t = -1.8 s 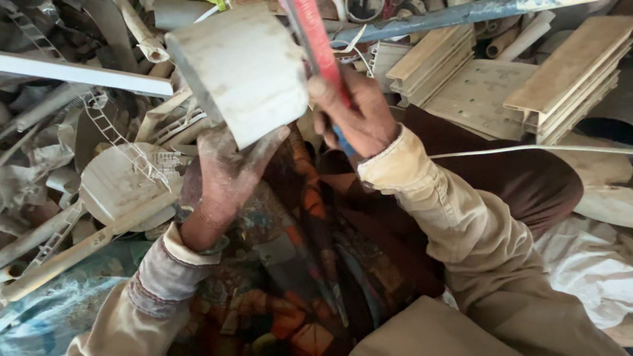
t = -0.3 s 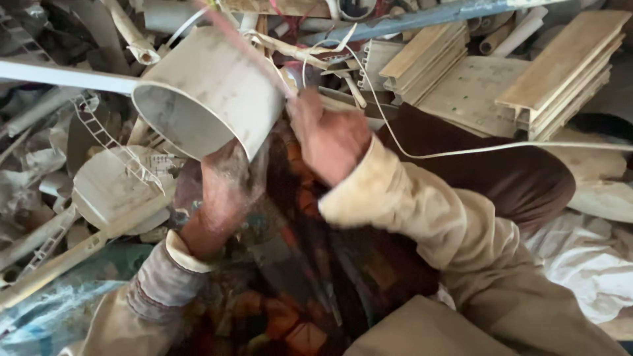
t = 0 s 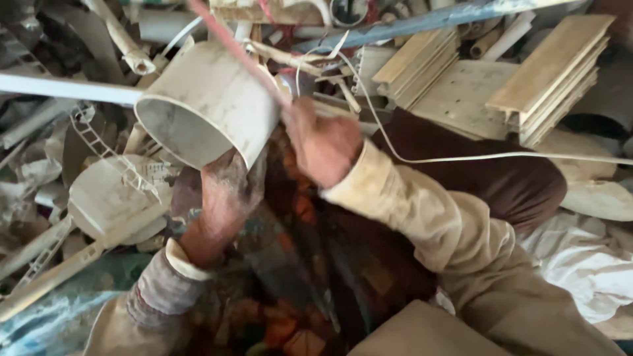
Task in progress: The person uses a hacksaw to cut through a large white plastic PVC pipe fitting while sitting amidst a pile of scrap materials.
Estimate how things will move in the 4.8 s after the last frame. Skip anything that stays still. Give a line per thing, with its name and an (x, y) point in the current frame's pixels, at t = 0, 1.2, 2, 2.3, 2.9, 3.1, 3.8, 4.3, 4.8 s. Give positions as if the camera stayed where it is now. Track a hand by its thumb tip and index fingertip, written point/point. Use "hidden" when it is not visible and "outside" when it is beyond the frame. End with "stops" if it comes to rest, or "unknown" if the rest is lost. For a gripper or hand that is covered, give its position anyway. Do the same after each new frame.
wide white PVC pipe fitting: (208, 104) (201, 108) (220, 108) (224, 113) (240, 136) (221, 124) (215, 116) (221, 120) (218, 101)
red hacksaw blade with blue handle: (247, 61) (241, 72) (221, 101) (221, 109) (235, 98) (225, 136) (250, 89) stops
left hand: (258, 159)/(256, 133) (255, 153)/(250, 133) (246, 148)/(242, 129) (243, 151)/(241, 137) (247, 170)/(247, 150) (237, 163)/(234, 150) (258, 154)/(249, 132) (269, 152)/(256, 132) (274, 136)/(261, 118)
right hand: (284, 119)/(298, 116) (276, 123)/(291, 119) (277, 132)/(295, 131) (280, 137)/(293, 127) (292, 132)/(299, 121) (284, 147)/(299, 138) (292, 141)/(302, 134) (287, 143)/(301, 141) (298, 140)/(300, 118)

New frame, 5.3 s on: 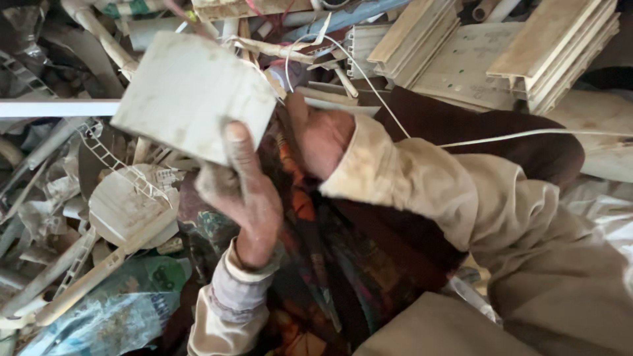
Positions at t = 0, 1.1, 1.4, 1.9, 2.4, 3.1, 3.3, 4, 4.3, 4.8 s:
wide white PVC pipe fitting: (196, 97) (205, 111) (207, 109) (209, 106) (202, 96) (210, 73) (223, 89) (199, 84) (187, 74) (196, 75)
red hacksaw blade with blue handle: (237, 57) (236, 97) (233, 102) (233, 70) (233, 89) (294, 48) (287, 50) (196, 75) (257, 44) (214, 89)
left hand: (227, 126)/(225, 111) (205, 117)/(223, 117) (208, 116)/(219, 111) (215, 116)/(234, 129) (229, 119)/(229, 110) (272, 125)/(256, 108) (249, 120)/(233, 95) (261, 125)/(252, 119) (260, 124)/(252, 122) (256, 126)/(254, 115)
right hand: (293, 115)/(301, 107) (290, 141)/(292, 125) (291, 141)/(292, 123) (289, 129)/(291, 109) (277, 122)/(285, 100) (282, 77)/(268, 62) (280, 95)/(273, 90) (279, 105)/(293, 103) (296, 95)/(308, 78) (283, 126)/(295, 110)

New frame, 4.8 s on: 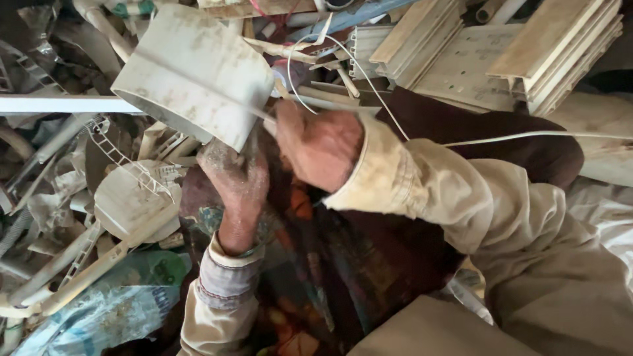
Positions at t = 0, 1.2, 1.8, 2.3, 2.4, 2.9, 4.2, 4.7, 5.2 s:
wide white PVC pipe fitting: (194, 77) (201, 78) (202, 73) (195, 78) (193, 82) (203, 81) (200, 82) (198, 75) (183, 68)
red hacksaw blade with blue handle: (213, 91) (224, 76) (215, 81) (204, 63) (228, 41) (214, 71) (234, 44) (241, 26) (268, 23)
left hand: (255, 128)/(252, 117) (262, 120)/(254, 106) (261, 133)/(251, 116) (258, 128)/(256, 112) (259, 130)/(257, 116) (262, 118)/(251, 97) (262, 117)/(247, 91) (264, 120)/(250, 94) (258, 118)/(251, 99)
right hand: (281, 127)/(293, 111) (279, 114)/(293, 97) (278, 105)/(297, 102) (271, 107)/(286, 95) (271, 93)/(289, 81) (277, 107)/(289, 90) (273, 95)/(288, 81) (275, 82)/(284, 70) (282, 66)/(287, 38)

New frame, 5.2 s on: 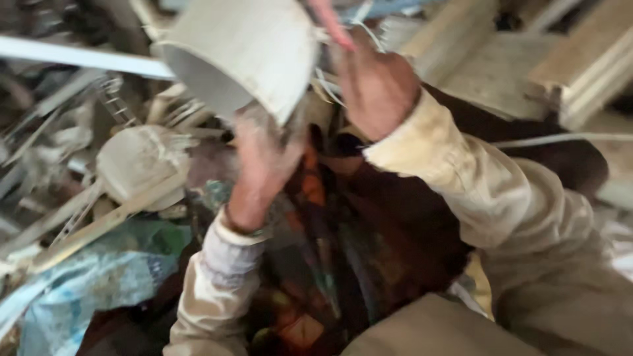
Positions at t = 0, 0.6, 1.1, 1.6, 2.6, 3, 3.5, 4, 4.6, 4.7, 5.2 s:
wide white PVC pipe fitting: (239, 54) (273, 62) (265, 48) (252, 48) (268, 59) (273, 61) (187, 126) (182, 111) (187, 98) (193, 103) (198, 100)
red hacksaw blade with blue handle: (328, 20) (319, 11) (291, 27) (253, 53) (292, 26) (311, 25) (201, 79) (252, 88) (264, 65) (240, 81) (235, 89)
left hand: (301, 111)/(297, 92) (323, 106)/(307, 93) (313, 109)/(307, 82) (307, 112)/(302, 88) (309, 107)/(294, 74) (309, 100)/(297, 61) (229, 145)/(227, 127) (183, 84)/(185, 91) (176, 80)/(191, 84) (172, 76)/(189, 80) (169, 69)/(196, 90)
right hand: (335, 62)/(342, 36) (334, 53)/(335, 45) (334, 72)/(344, 57) (322, 100)/(329, 82) (330, 77)/(345, 58) (342, 74)/(348, 60) (258, 120)/(264, 111) (260, 132)/(263, 133) (273, 134)/(276, 121) (273, 139)/(277, 130) (261, 142)/(272, 109)

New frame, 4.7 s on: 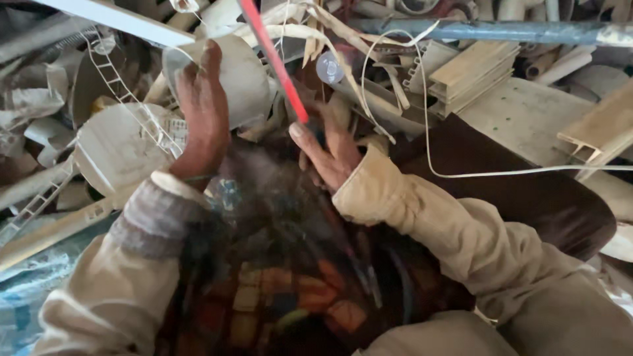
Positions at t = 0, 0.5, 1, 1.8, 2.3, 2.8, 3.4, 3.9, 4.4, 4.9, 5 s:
wide white PVC pipe fitting: (220, 83) (226, 81) (227, 87) (224, 80) (226, 69) (228, 52) (228, 64) (240, 62) (269, 54) (257, 54) (255, 52)
red hacksaw blade with blue handle: (279, 69) (264, 78) (286, 70) (274, 67) (275, 63) (289, 75) (257, 74) (283, 53) (342, 56) (337, 49) (321, 79)
left hand: (209, 51)/(220, 61) (209, 44)/(223, 72) (217, 51)/(225, 93) (221, 43)/(230, 85) (213, 43)/(227, 82) (200, 29)/(211, 67) (187, 35)/(197, 46) (193, 32)/(210, 63) (235, 21)/(238, 13) (271, 54)/(274, 70) (251, 38)/(252, 80)
right hand: (299, 131)/(299, 124) (277, 135)/(294, 106) (288, 122)/(300, 114) (283, 121)/(294, 100) (286, 118)/(294, 98) (294, 119)/(303, 100) (281, 131)/(293, 108) (293, 114)/(306, 97) (306, 96)/(321, 82) (330, 94)/(329, 91) (321, 111)/(324, 105)

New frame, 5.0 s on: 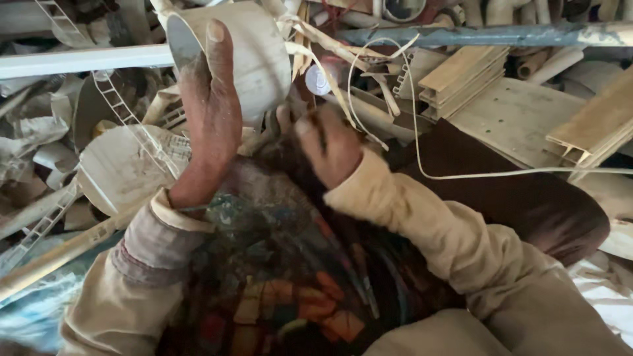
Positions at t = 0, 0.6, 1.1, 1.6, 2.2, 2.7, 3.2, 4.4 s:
wide white PVC pipe fitting: (229, 61) (231, 74) (243, 72) (270, 83) (272, 86) (274, 83) (264, 63) (268, 79)
red hacksaw blade with blue handle: (303, 84) (289, 52) (298, 57) (313, 47) (313, 38) (298, 41) (320, 50) hidden
left hand: (223, 48)/(230, 91) (254, 65)/(255, 97) (260, 66)/(263, 85) (300, 69)/(305, 87) (297, 69)/(304, 87) (301, 67)/(305, 83) (265, 67)/(278, 89) (229, 69)/(252, 82)
right hand: (305, 117)/(309, 111) (302, 112)/(300, 113) (310, 125)/(308, 116) (314, 117)/(306, 116) (314, 115)/(307, 106) (290, 156)/(299, 109) (327, 127)/(330, 124) (302, 132)/(309, 115)

